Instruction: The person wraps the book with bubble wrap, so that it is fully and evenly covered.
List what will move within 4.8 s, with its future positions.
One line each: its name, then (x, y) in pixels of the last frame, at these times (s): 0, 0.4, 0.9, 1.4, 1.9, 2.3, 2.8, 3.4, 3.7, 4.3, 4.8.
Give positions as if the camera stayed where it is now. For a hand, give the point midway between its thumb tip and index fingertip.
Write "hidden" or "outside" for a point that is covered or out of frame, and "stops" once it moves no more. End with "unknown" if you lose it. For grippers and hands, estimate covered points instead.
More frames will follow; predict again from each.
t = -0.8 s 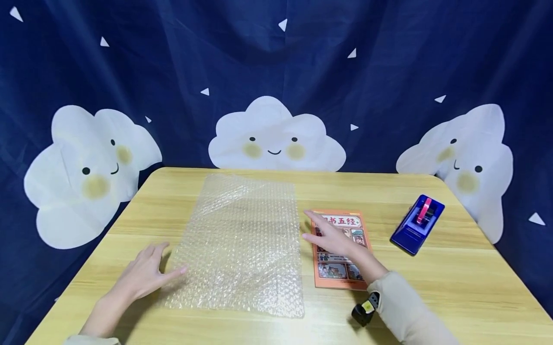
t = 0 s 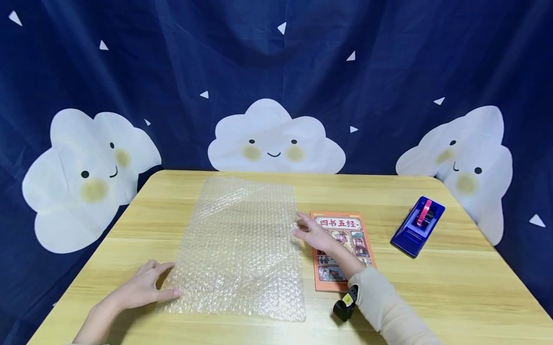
left hand: (173, 280) (170, 269) (167, 278) (167, 280) (167, 276) (169, 269) (171, 265) (173, 263) (172, 262) stops
right hand: (294, 221) (295, 221) (292, 228) (291, 230) (291, 231) (293, 234) (296, 239) (298, 243) (299, 242) (300, 244) (308, 244)

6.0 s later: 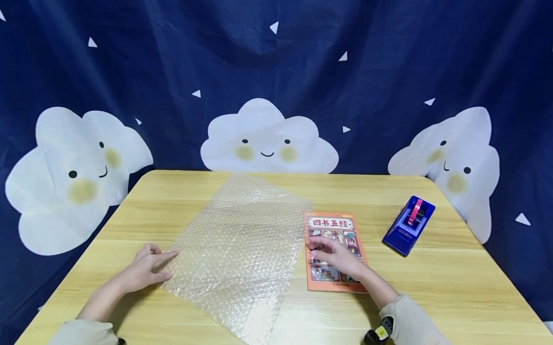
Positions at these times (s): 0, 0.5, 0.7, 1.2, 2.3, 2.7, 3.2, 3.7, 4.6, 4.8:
left hand: (172, 265) (208, 249) (227, 247) (270, 245) (299, 259) (300, 262) (296, 267) (305, 266) (314, 253) (314, 254)
right hand: (308, 247) (314, 246) (315, 246) (321, 246) (334, 247) (340, 247) (354, 249) (360, 251) (356, 255) (355, 255)

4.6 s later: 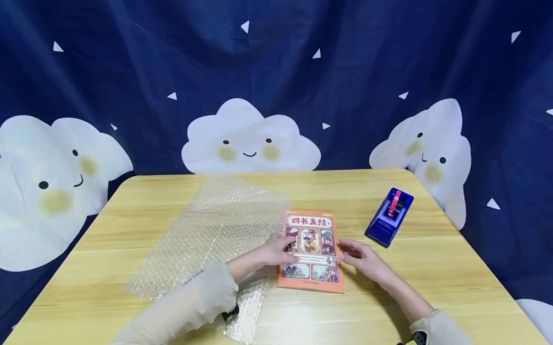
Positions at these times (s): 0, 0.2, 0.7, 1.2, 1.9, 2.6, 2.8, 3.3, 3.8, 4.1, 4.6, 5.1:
orange illustrated book: (310, 249) (310, 249) (311, 247) (317, 244) (317, 237) (311, 241) (309, 239) (301, 236) (293, 233) (285, 233) (273, 232) (265, 232)
left hand: (297, 251) (297, 251) (296, 242) (294, 237) (300, 232) (289, 233) (283, 232) (275, 233) (267, 231) (259, 231) (248, 232) (241, 233)
right hand: (338, 250) (338, 249) (336, 249) (339, 245) (336, 242) (333, 241) (331, 239) (324, 235) (316, 230) (308, 228) (295, 228) (286, 226)

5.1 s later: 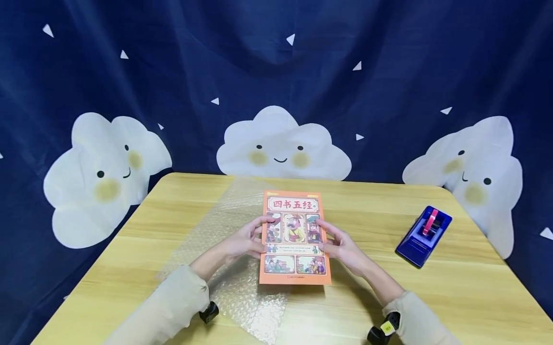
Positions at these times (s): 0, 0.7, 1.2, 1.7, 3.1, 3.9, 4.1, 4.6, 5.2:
orange illustrated book: (294, 237) (280, 233) (269, 232) (261, 231) (252, 232) (253, 236) stops
left hand: (270, 235) (257, 233) (247, 233) (238, 234) (228, 235) (228, 241) stops
right hand: (315, 233) (301, 229) (290, 227) (280, 227) (270, 228) stops

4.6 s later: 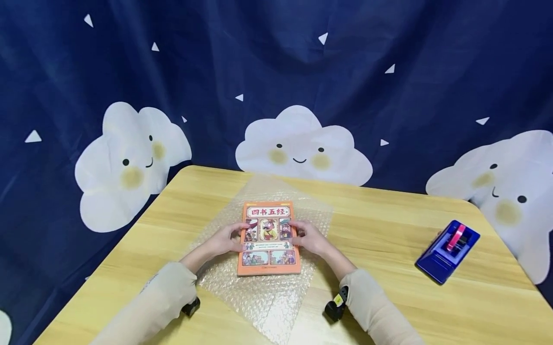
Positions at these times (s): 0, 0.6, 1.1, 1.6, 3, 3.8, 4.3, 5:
orange illustrated book: (269, 237) (269, 236) (268, 238) (268, 238) (269, 240) (277, 245) stops
left hand: (246, 238) (245, 238) (245, 241) (244, 241) (246, 243) (252, 249) stops
right hand: (287, 231) (286, 232) (285, 233) (285, 233) (288, 236) (295, 240) (296, 248) (298, 293)

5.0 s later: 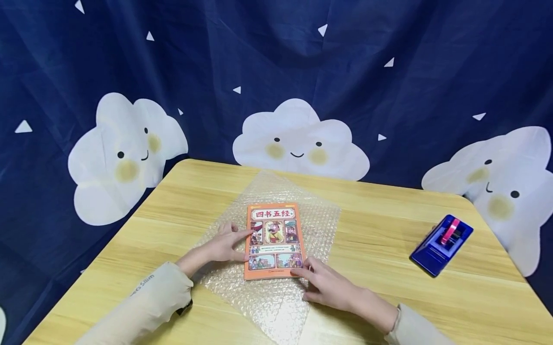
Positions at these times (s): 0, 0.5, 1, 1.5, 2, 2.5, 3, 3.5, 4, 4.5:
left hand: (249, 246) (250, 249) (249, 249) (249, 249) (249, 250) (249, 249) (253, 249) (252, 252) (260, 254) (259, 259)
right hand: (295, 287) (296, 306) (295, 284) (294, 258) (299, 269) (292, 258) stops

